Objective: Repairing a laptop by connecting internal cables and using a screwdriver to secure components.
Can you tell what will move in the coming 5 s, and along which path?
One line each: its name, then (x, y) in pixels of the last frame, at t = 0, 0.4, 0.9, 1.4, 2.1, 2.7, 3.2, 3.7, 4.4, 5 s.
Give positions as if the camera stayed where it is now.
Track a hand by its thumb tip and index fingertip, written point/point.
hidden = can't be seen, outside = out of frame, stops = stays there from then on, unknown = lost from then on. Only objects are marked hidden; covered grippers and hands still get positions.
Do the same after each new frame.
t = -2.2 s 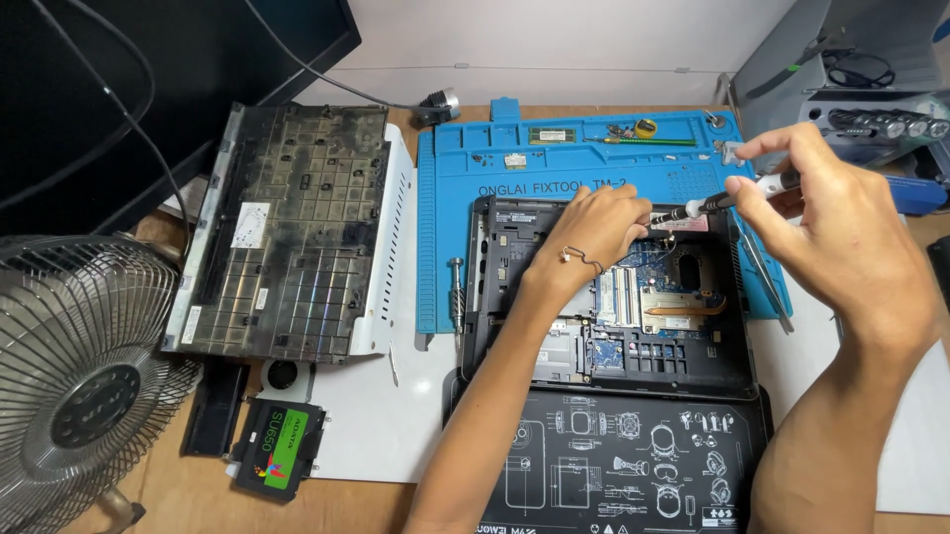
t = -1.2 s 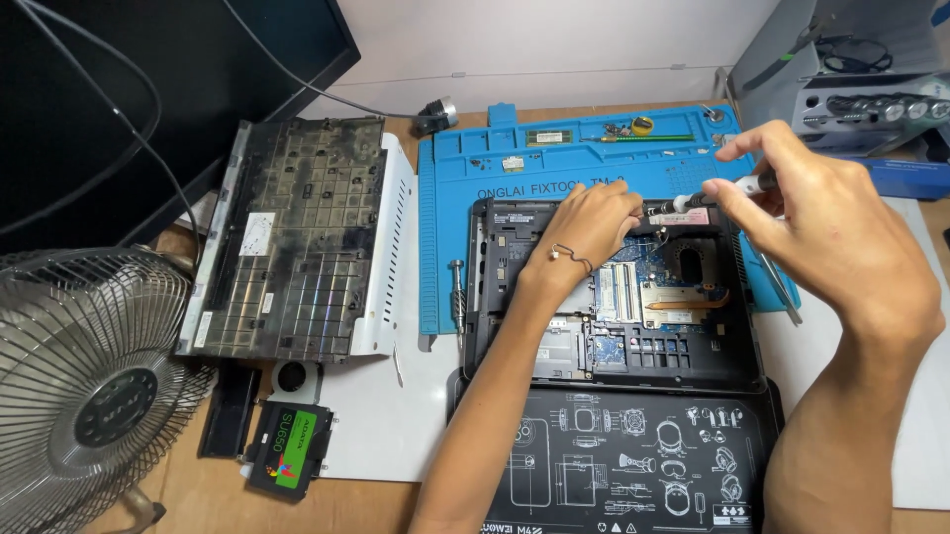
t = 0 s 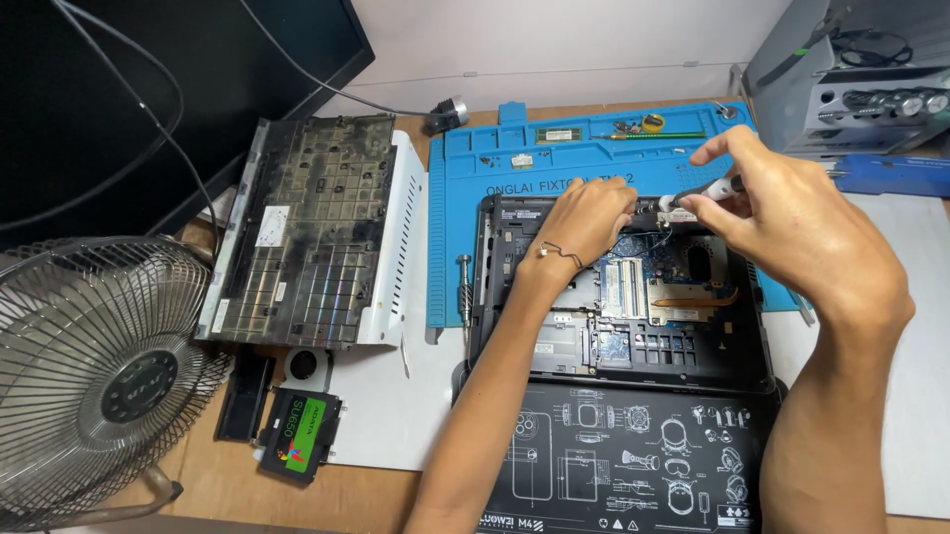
white and black precision screwdriver: (704, 193) (698, 194) (694, 188) (686, 185) (669, 188) (672, 180) (689, 167) (697, 163) (703, 177) (708, 180)
left hand: (627, 218)/(623, 222) (625, 215)/(621, 223) (622, 212)/(619, 220) (627, 213)/(626, 209) (594, 208)/(604, 214) (601, 203)/(595, 213) (611, 202)/(602, 209) (612, 199)/(622, 189) (579, 192)/(593, 192) (580, 193)/(586, 190)
right hand: (691, 208)/(700, 171) (682, 206)/(692, 168) (679, 199)/(692, 164) (665, 204)/(685, 155) (649, 205)/(665, 165) (659, 194)/(677, 146) (682, 169)/(709, 125) (691, 164)/(718, 125) (694, 182)/(708, 153) (698, 187)/(710, 157)

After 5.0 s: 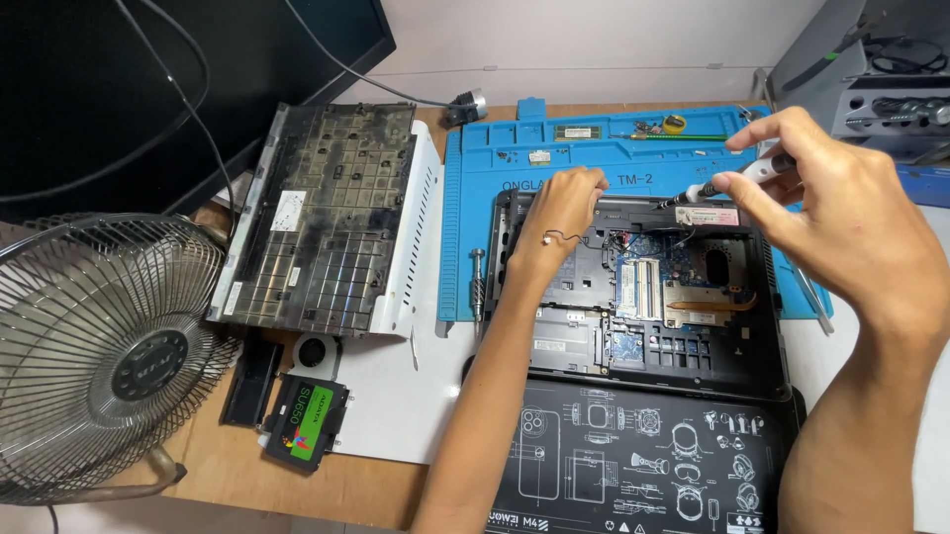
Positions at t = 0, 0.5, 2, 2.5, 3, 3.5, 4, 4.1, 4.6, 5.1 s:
white and black precision screwdriver: (735, 179) (736, 179) (800, 173) (777, 196) (732, 247) (752, 288) (756, 292) (755, 297) (777, 322) (764, 322)
left hand: (596, 191)/(603, 189) (587, 184)/(602, 179) (576, 167)/(598, 148) (596, 181)/(604, 163) (608, 207)/(608, 189) (609, 236)/(607, 222) (614, 243)/(613, 173) (633, 258)/(603, 205) (717, 343)/(748, 311) (741, 348)/(744, 341)
right hand: (724, 186)/(738, 157) (727, 188)/(740, 157) (781, 178)/(798, 151) (768, 197)/(786, 191) (724, 249)/(736, 248) (739, 293)/(760, 293) (746, 295)/(769, 291) (750, 301)/(775, 298) (764, 333)/(817, 331) (757, 333)/(780, 342)

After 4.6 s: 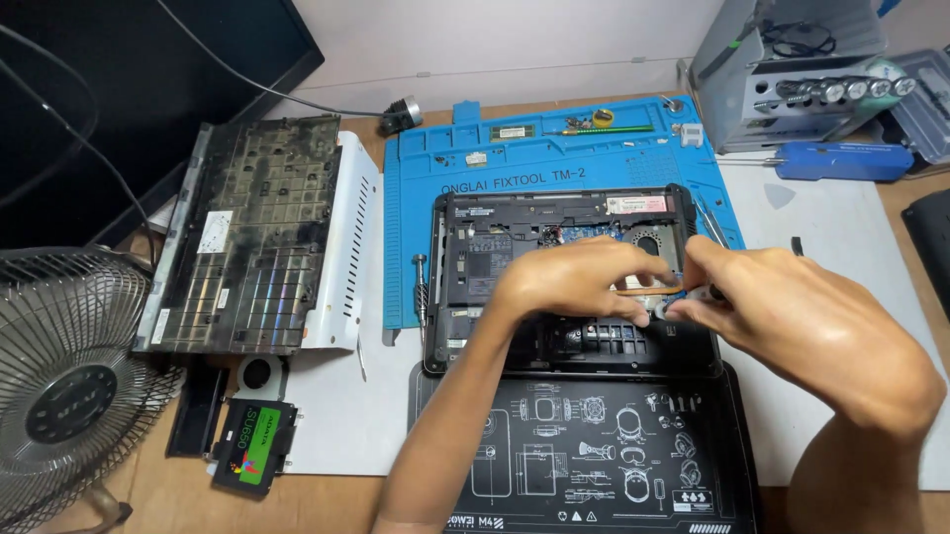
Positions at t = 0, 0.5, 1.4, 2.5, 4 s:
left hand: (643, 325)/(672, 292) (665, 327)/(669, 321) (658, 326)/(660, 316) (655, 333)/(661, 314) (659, 331)/(655, 305)
right hand: (680, 311)/(726, 304) (671, 312)/(693, 319) (663, 303)/(683, 291) (664, 302)/(693, 296) (653, 293)/(680, 293)

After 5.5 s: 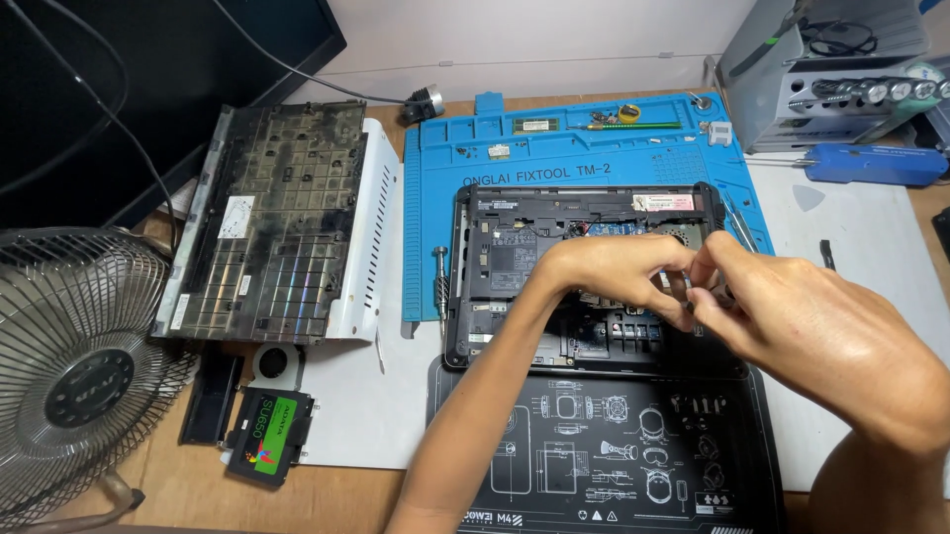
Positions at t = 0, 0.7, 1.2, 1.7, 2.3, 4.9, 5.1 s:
left hand: (691, 326)/(686, 321) (690, 320)/(685, 307) (689, 326)/(674, 311) (685, 330)/(680, 315) (685, 325)/(683, 309) (706, 333)/(702, 310) (705, 329)/(686, 292)

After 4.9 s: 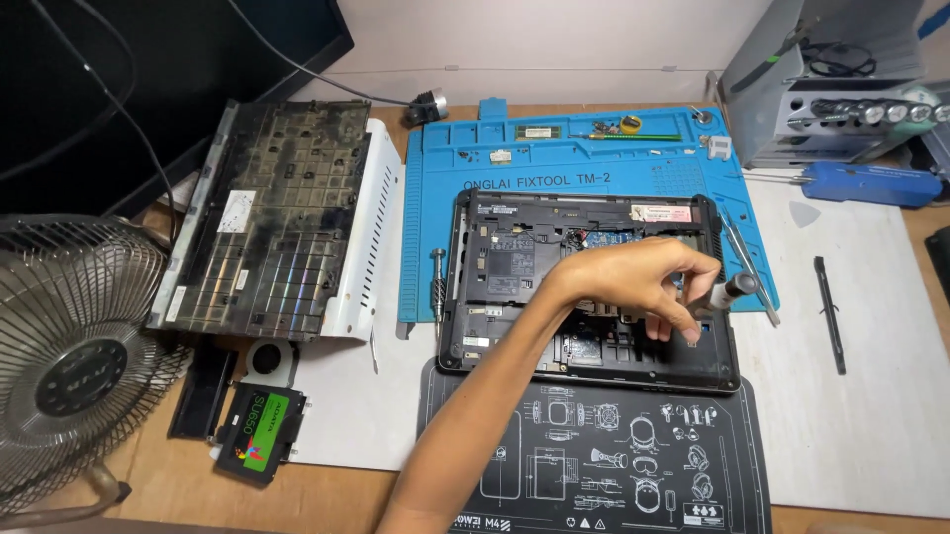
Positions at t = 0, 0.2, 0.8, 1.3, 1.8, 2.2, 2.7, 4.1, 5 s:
white and black precision screwdriver: (714, 298) (711, 295) (673, 294) (674, 296) (689, 304) (708, 304) (742, 281) (768, 278) (757, 276)
left hand: (694, 342)/(690, 319) (692, 337)/(674, 300) (657, 320)/(651, 317) (667, 328)/(655, 318) (661, 349)/(663, 315) (646, 333)/(659, 317) (659, 307)/(653, 304) (604, 130)/(620, 117) (534, 179)/(564, 149)

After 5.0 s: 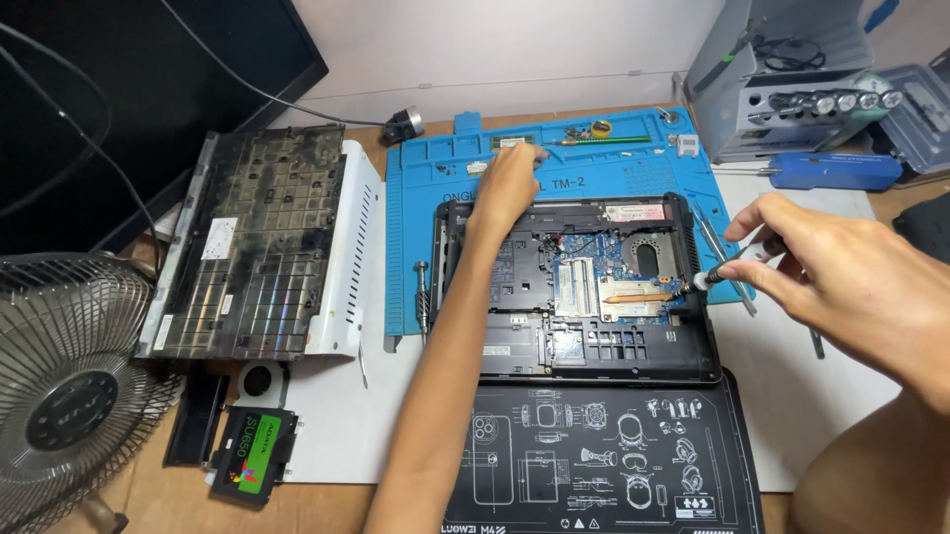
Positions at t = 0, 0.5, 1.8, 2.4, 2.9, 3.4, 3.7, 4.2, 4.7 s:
white and black precision screwdriver: (732, 266) (728, 257) (696, 339) (693, 353) (683, 320) (699, 362) (697, 367) (682, 383) (682, 387)
left hand: (516, 186)/(544, 154) (531, 141)/(554, 116) (638, 333)/(660, 314) (657, 383)/(648, 368) (650, 373)/(672, 367) (646, 371)/(660, 358) (663, 340)/(685, 321) (700, 374)/(654, 362) (709, 404)/(668, 369)
right hand: (729, 271)/(746, 248) (724, 262)/(742, 246) (666, 365)/(687, 345) (657, 382)/(689, 351) (678, 355)/(670, 265) (654, 350)/(720, 359) (685, 361)/(771, 351) (650, 373)/(675, 356) (647, 374)/(668, 337)

